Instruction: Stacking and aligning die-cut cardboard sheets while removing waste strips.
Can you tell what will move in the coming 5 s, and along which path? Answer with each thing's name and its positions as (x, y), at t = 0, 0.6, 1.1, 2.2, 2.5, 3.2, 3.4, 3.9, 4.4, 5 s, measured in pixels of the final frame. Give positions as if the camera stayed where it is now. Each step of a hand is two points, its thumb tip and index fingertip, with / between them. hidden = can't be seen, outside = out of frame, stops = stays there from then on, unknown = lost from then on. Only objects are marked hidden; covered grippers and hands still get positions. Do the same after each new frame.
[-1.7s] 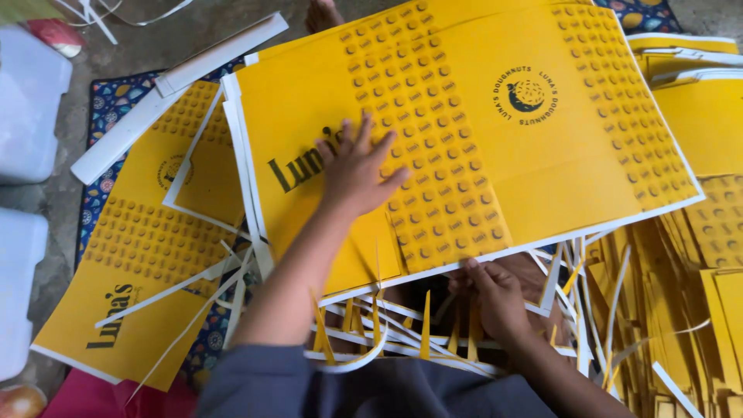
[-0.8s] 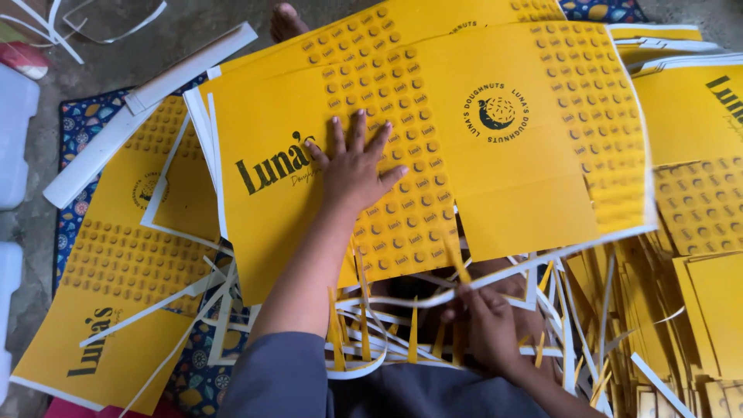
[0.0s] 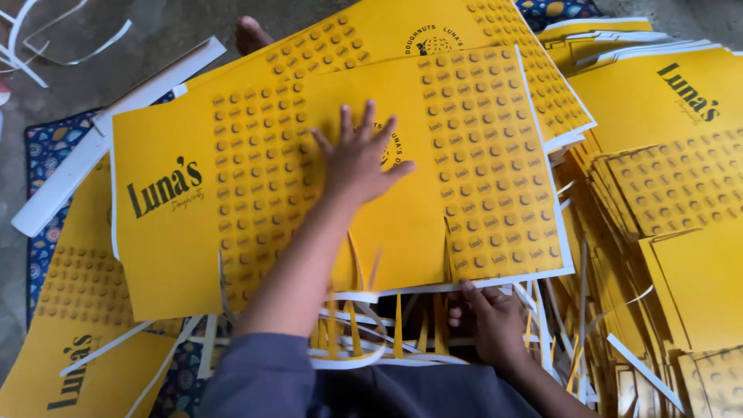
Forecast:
yellow die-cut cardboard sheet: (331, 180) (304, 172) (297, 179) (296, 178) (299, 181) (304, 173) (299, 172) (300, 176) (299, 180) (289, 182)
white cardboard waste strip: (453, 287) (473, 300) (473, 316) (455, 300) (461, 264) (508, 270) (512, 263) (492, 224) (497, 272) hidden
left hand: (412, 160)/(390, 116) (380, 171)/(366, 121) (365, 179)/(355, 128) (360, 195)/(358, 146) (361, 194)/(358, 146) (361, 199)/(366, 148) (362, 199)/(365, 150) (359, 201)/(363, 150) (361, 194)/(365, 141) (365, 196)/(354, 154)
right hand: (467, 282)/(455, 294) (503, 295)/(487, 300) (473, 316)/(468, 336) (462, 266)/(457, 277) (464, 221)/(465, 239) (512, 254)/(507, 266) (509, 241)/(509, 259) (503, 147)/(511, 151) (602, 180)/(618, 165) (442, 281)/(433, 269)

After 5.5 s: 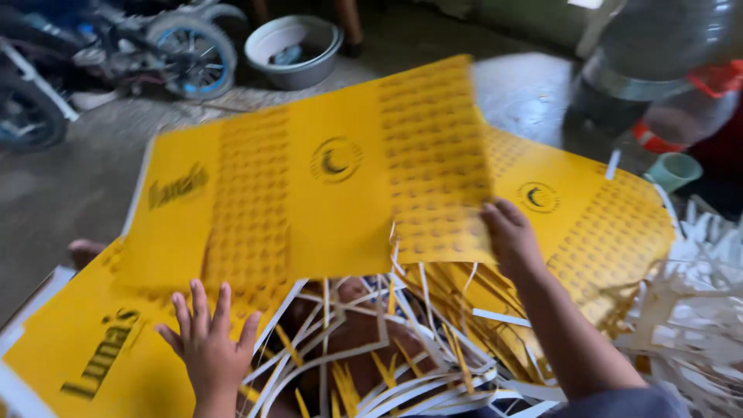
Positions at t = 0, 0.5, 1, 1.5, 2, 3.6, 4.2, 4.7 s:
yellow die-cut cardboard sheet: (313, 180) (520, 177) (511, 202) (506, 191) (506, 191) hidden hidden hidden
yellow die-cut cardboard sheet: (145, 331) (145, 331) (145, 331) (196, 262) (138, 288) (122, 334) (158, 314) (163, 311)
white cardboard waste strip: hidden hidden hidden hidden hidden outside (107, 398) outside
left hand: (255, 316)/(226, 289) (285, 310)/(261, 281) (276, 331)/(242, 295) (235, 389)/(185, 350) outside/(152, 397) (30, 403)/(40, 415) (52, 385)/(73, 379) outside/(53, 411)
right hand: (484, 212)/(477, 207) (613, 277)/(612, 278) (595, 301)/(620, 294) (557, 243)/(575, 229) (252, 356)/(215, 328) (256, 313)/(245, 300) (152, 353)/(136, 330) (150, 355)/(136, 330)

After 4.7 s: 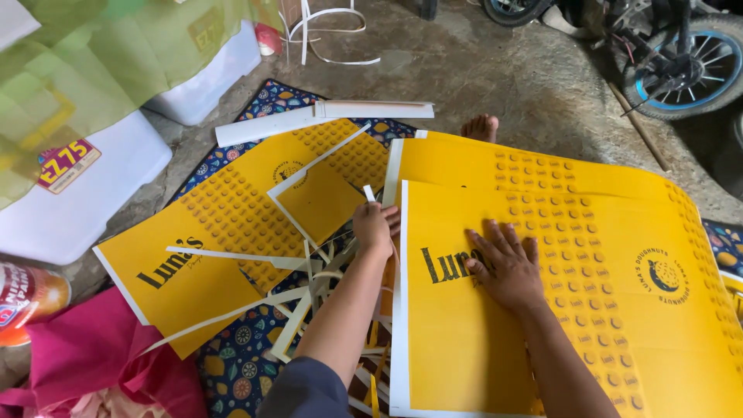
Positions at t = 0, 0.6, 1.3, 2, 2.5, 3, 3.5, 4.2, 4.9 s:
yellow die-cut cardboard sheet: (575, 296) (576, 302) (581, 308) (597, 257) (608, 263) (612, 272) (610, 270) (626, 287) (618, 301)
white cardboard waste strip: (381, 226) (398, 261) (398, 302) (416, 259) (416, 258) (409, 270) (407, 271) (441, 328) (439, 345)
left hand: (372, 202)/(382, 204) (400, 272)/(391, 257) (401, 320)/(386, 298) (419, 247)/(409, 224) (418, 259)/(399, 237) (409, 302)/(399, 277) (408, 303)/(394, 277) (490, 285)/(493, 254) (490, 301)/(489, 267)
right hand: (464, 261)/(470, 232) (464, 261)/(470, 232) (469, 261)/(473, 233) (458, 245)/(469, 221) (454, 245)/(464, 224) (455, 247)/(465, 225) (454, 246)/(465, 224) (534, 357)/(518, 359) (479, 369)/(463, 363)

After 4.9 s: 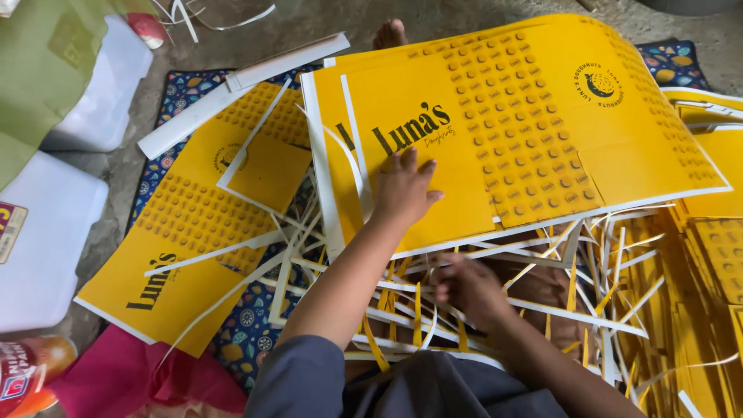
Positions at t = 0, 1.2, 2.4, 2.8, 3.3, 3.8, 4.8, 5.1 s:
yellow die-cut cardboard sheet: (528, 139) (525, 130) (579, 138) (579, 138) (579, 138) (603, 148) (618, 150) (627, 155)
white cardboard waste strip: (412, 252) (410, 255) (418, 296) (420, 282) (351, 308) (522, 247) (534, 275) (544, 288)
left hand: (442, 195)/(432, 164) (450, 190)/(437, 161) (336, 196)/(336, 198) (345, 165)/(340, 162) (289, 182)/(261, 155) (541, 188)/(533, 155) (455, 213)/(461, 182) (520, 198)/(516, 162)
right hand: (452, 257)/(439, 259) (400, 258)/(401, 269) (427, 287)/(425, 303) (434, 279)/(429, 292) (492, 266)/(479, 276) (557, 235)/(548, 251) (582, 275)/(559, 283) (584, 287)/(568, 292)

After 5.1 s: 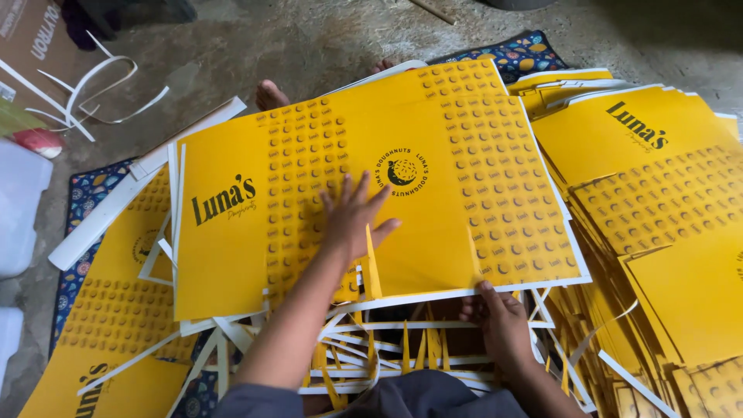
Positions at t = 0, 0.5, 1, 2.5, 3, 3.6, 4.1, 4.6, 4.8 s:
yellow die-cut cardboard sheet: (371, 197) (380, 201) (395, 188) (389, 185) (390, 182) (382, 182) (381, 181) (370, 181) (371, 180)
white cardboard waste strip: (453, 294) (473, 314) (488, 331) (513, 381) (531, 367) (514, 359) (498, 368) (499, 373) (510, 347)
left hand: (397, 220)/(388, 186) (433, 214)/(416, 175) (418, 221)/(419, 180) (406, 232)/(418, 192) (406, 233)/(418, 192) (405, 234)/(416, 195) (401, 237)/(417, 198) (402, 231)/(414, 191) (402, 231)/(415, 189)
right hand: (485, 283)/(474, 291) (491, 306)/(475, 318) (534, 337)/(524, 346) (524, 330)/(526, 347) (531, 273)/(527, 292) (564, 253)/(555, 261) (601, 268)/(595, 275) (591, 304)/(596, 294) (580, 279)/(592, 261)

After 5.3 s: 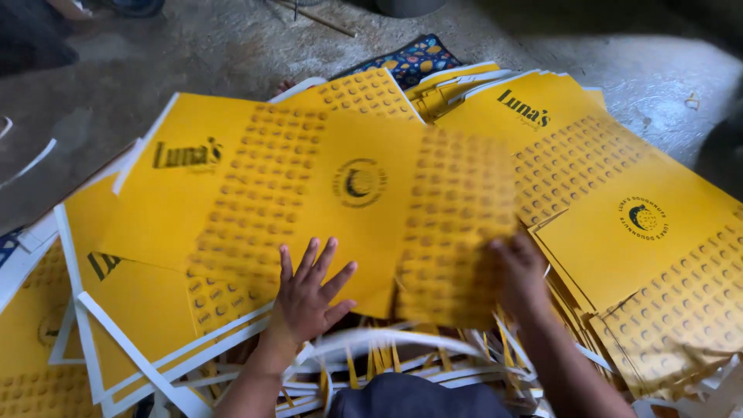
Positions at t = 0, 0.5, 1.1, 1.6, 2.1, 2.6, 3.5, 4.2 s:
yellow die-cut cardboard sheet: (319, 203) (612, 178) (630, 210) (459, 193) (459, 193) (459, 193) (459, 193) hidden
yellow die-cut cardboard sheet: (197, 296) (197, 296) (197, 296) (263, 221) (269, 225) (214, 248) (152, 279) (102, 329)
white cardboard waste strip: (134, 354) (134, 354) (134, 354) (134, 354) (134, 354) (134, 354) (127, 343) (153, 226)
left hand: (358, 303)/(356, 264) (360, 289)/(358, 248) (354, 278)/(350, 240) (339, 285)/(329, 248) (260, 330)/(221, 299) (230, 331)/(215, 300) (216, 317)/(225, 331) (231, 325)/(223, 310)
right hand: (494, 246)/(495, 250) (711, 299)/(719, 305) (706, 337)/(729, 335) (570, 290)/(588, 271) (447, 260)/(438, 236) (391, 305)/(331, 311) (303, 300)/(275, 274) (292, 173)/(278, 166)

